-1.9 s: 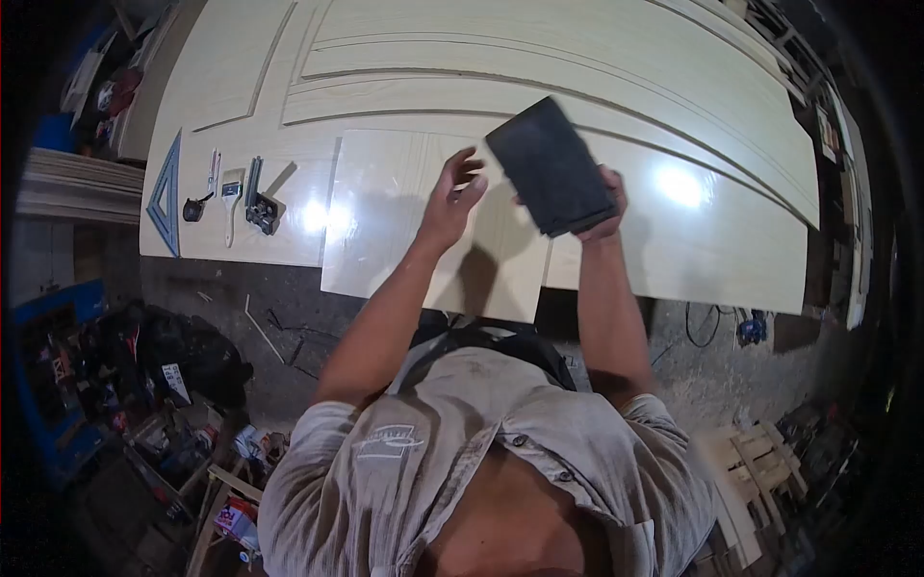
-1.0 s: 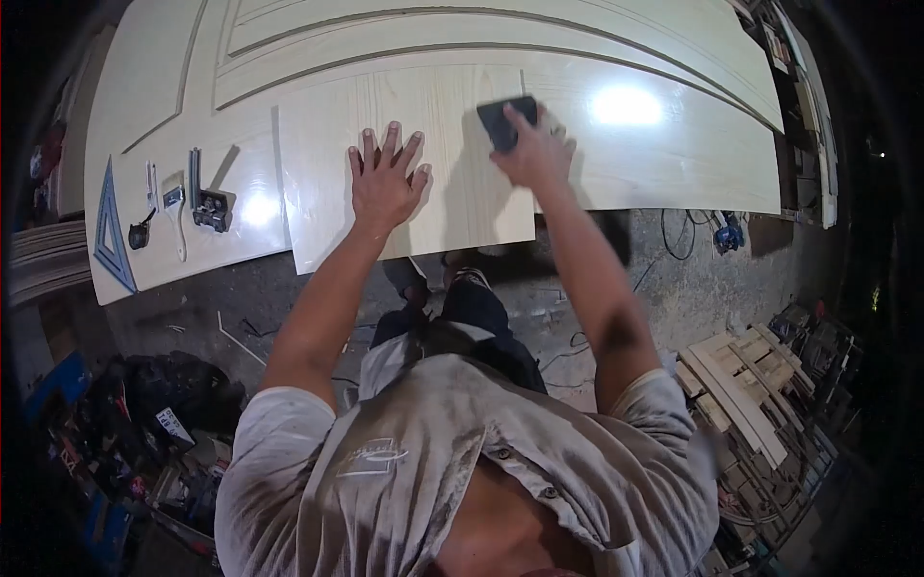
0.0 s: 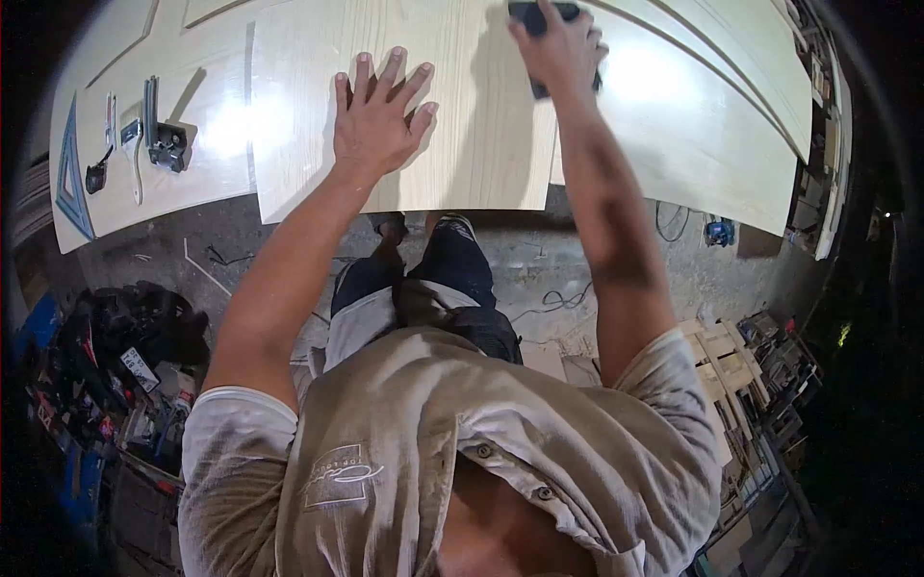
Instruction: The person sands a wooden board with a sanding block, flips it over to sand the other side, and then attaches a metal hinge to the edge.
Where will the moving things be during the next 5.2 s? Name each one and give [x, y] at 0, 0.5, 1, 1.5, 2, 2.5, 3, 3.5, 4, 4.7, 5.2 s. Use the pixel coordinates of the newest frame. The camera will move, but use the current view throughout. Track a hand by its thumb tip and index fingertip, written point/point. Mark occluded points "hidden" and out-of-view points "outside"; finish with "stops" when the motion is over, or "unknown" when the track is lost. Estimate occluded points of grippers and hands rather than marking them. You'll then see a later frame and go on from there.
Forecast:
black sanding block: [553, 48] [529, 172] [544, 20] [539, 116] [478, 77] [546, 68] [313, 46] [346, 46] [459, 53] [501, 52] [528, 54]
small pale wooden board: [404, 98] [408, 98] [397, 85] [398, 89] [383, 106] [396, 109] [353, 140] [350, 137] [387, 133] [379, 143] [394, 129]
left hand: [430, 106]/[428, 66] [429, 106]/[428, 65] [420, 93]/[418, 53] [419, 106]/[419, 65] [345, 109]/[313, 77] [349, 109]/[317, 87] [349, 114]/[315, 97] stops
right hand: [513, 25]/outside [496, 181]/[522, 141] outside [499, 117]/[539, 63] [452, 108]/[440, 55] [538, 102]/[510, 62] [310, 81]/[271, 64] [344, 86]/[302, 64] [459, 87]/[419, 59] [261, 70]/[239, 51] [523, 90]/[496, 60]

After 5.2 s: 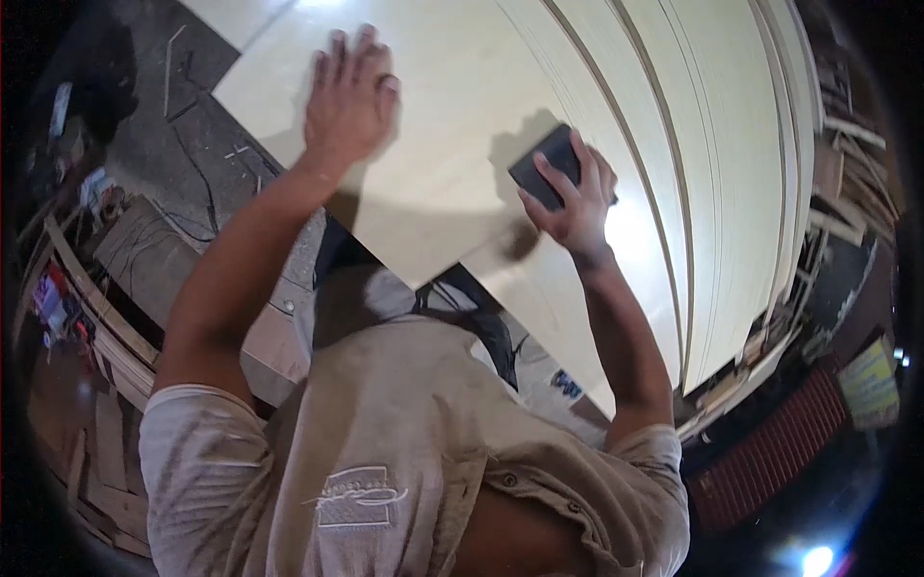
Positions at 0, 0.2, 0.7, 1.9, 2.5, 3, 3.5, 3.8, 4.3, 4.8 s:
black sanding block: [560, 176] [529, 106] hidden [491, 242] [405, 3] [469, 222] [502, 161] [425, 246] [511, 192] [486, 246]
small pale wooden board: [404, 123] [379, 98] [392, 133] [387, 130] [331, 140] [391, 120] [390, 96] [431, 88] [431, 68] [405, 72]
left hand: [391, 79]/[381, 44] [392, 81]/[380, 48] [386, 84]/[373, 52] [326, 77]/[305, 38] [325, 80]/[309, 39] [331, 82]/[311, 40] [334, 80]/[312, 40] [318, 97]/[314, 49] [332, 153]/[335, 134] [348, 160]/[345, 146]
right hand: [526, 194]/[534, 157] [487, 123]/[493, 79] [409, 11]/outside [456, 260]/[457, 228] [315, 16]/outside [429, 237]/[433, 206] [461, 155]/[486, 135] [372, 255]/[403, 227] [458, 217]/[504, 166] [452, 277]/[478, 230]

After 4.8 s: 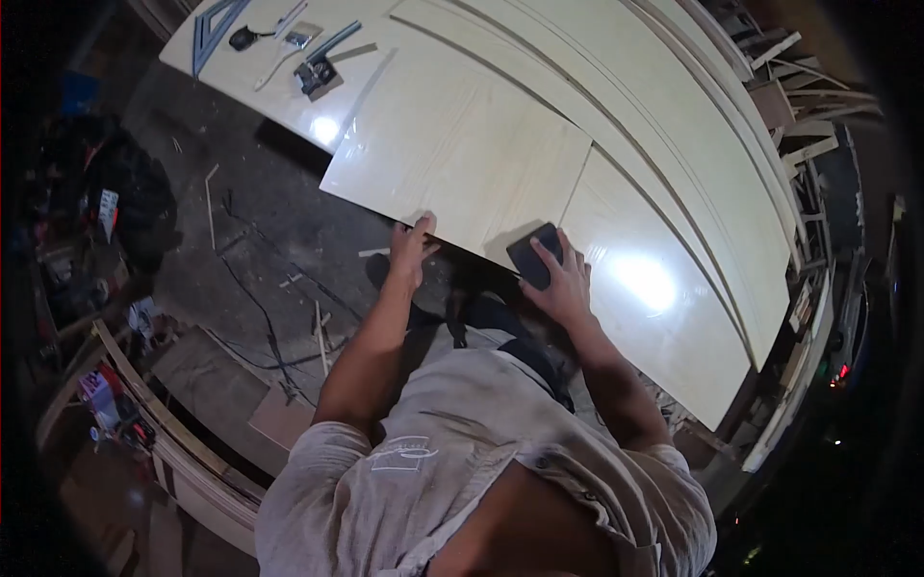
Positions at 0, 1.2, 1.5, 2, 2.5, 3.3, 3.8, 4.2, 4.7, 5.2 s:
black sanding block: [543, 260] [544, 238] [527, 233] [527, 233] [527, 233] [535, 225] [603, 149] [605, 152] [626, 172] [631, 227]
small pale wooden board: [455, 151] [449, 179] [442, 174] [444, 199] [448, 197] [456, 174] [457, 185] [467, 184] [472, 185] [485, 205]
left hand: [431, 218]/[423, 215] [399, 225]/[390, 217] [398, 214]/[392, 213] [386, 235]/[373, 227] [380, 247]/[359, 236] [333, 216]/[328, 211] [537, 104]/[536, 90] [537, 100]/[535, 86] [553, 111]/[552, 95] [578, 127]/[577, 123]
right hand: [527, 286]/[535, 239] [520, 250]/[544, 210] [575, 178]/[582, 160] [594, 144]/[602, 134] [593, 141]/[604, 134] [525, 248]/[537, 194] [602, 168]/[593, 137] [606, 172]/[591, 143] [622, 187]/[611, 159] [632, 248]/[622, 217]

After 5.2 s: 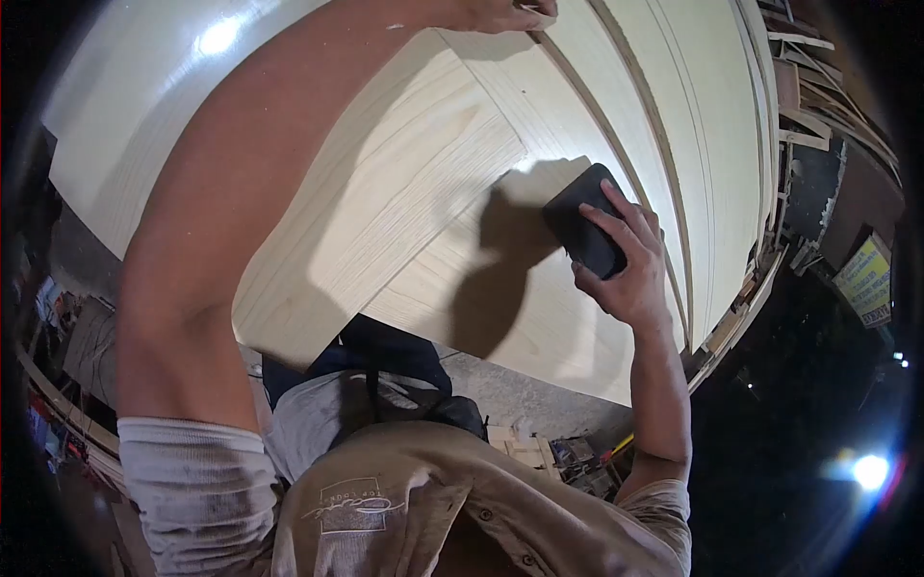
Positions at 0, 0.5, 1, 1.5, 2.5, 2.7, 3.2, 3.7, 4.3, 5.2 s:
black sanding block: [593, 224] [587, 226] [622, 179] [383, 106] outside outside [139, 26] [122, 55] [131, 157] [111, 200]
small pale wooden board: [318, 159] [321, 170] [311, 172] [226, 139] [233, 136] [233, 136] [234, 137] [252, 114] [275, 96] [272, 70]
left hand: [532, 13]/[530, 3] [536, 29]/[534, 13] outside [204, 159]/[155, 112] [218, 162]/[170, 109] unknown
right hand: [586, 268]/[583, 212] [570, 264]/[572, 205] [601, 213]/[615, 147] [372, 177]/[318, 102] [234, 36]/outside unknown

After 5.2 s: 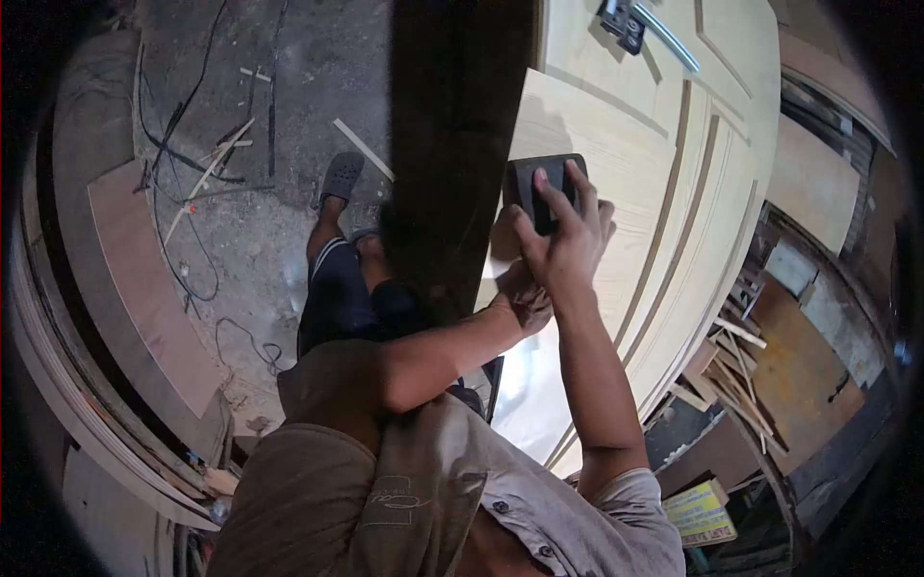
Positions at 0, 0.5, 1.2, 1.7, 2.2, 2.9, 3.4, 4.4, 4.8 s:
black sanding block: [550, 199] [552, 153] [557, 178] [574, 203] [600, 203] [646, 174] [644, 217] [653, 203] [617, 311]
small pale wooden board: [575, 216] [578, 216] [577, 220] [563, 226] [564, 229] [546, 220] [560, 209] [564, 221] [578, 260]
left hand: [558, 270]/[575, 245] [552, 278]/[561, 255] [537, 261]/[551, 244] [522, 276]/[543, 263] [563, 306]/[572, 264] [561, 310]/[574, 262] [565, 311]/[580, 264] stops
right hand: [520, 207]/[538, 168] [518, 156]/[537, 121] [525, 183]/[549, 152] [544, 200]/[571, 172] [580, 194]/[602, 167] [624, 177]/[645, 158] [623, 212]/[648, 195] [636, 201]/[655, 185] [598, 309]/[621, 294]

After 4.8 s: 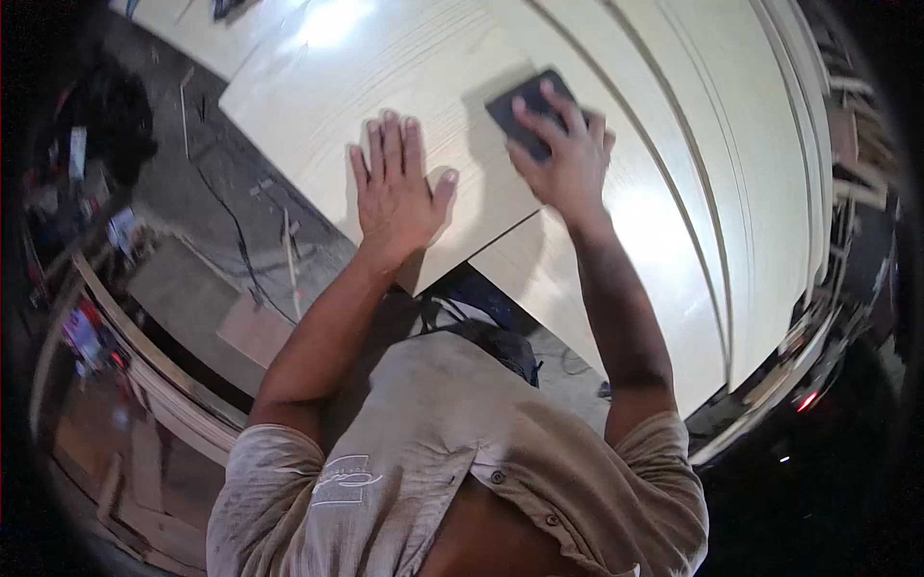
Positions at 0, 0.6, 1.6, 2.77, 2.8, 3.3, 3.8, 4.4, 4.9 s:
black sanding block: [543, 123] [481, 214] [304, 293] [482, 260] [480, 261] [481, 271] [330, 204] [337, 201] [428, 224]
small pale wooden board: [397, 130] [401, 120] [393, 137] hidden hidden [410, 127] [395, 121] [405, 126] [413, 118]
left hand: [451, 174]/[408, 124] [431, 114]/[461, 74] [446, 60]/[496, 24] unknown
right hand: [512, 141]/[515, 102] [442, 211]/[482, 183] [312, 295]/[349, 290] [502, 235]/[528, 263] [500, 236]/[527, 263] [500, 243]/[528, 271] [341, 169]/[369, 197] [358, 166]/[384, 198] [473, 204]/[494, 233]

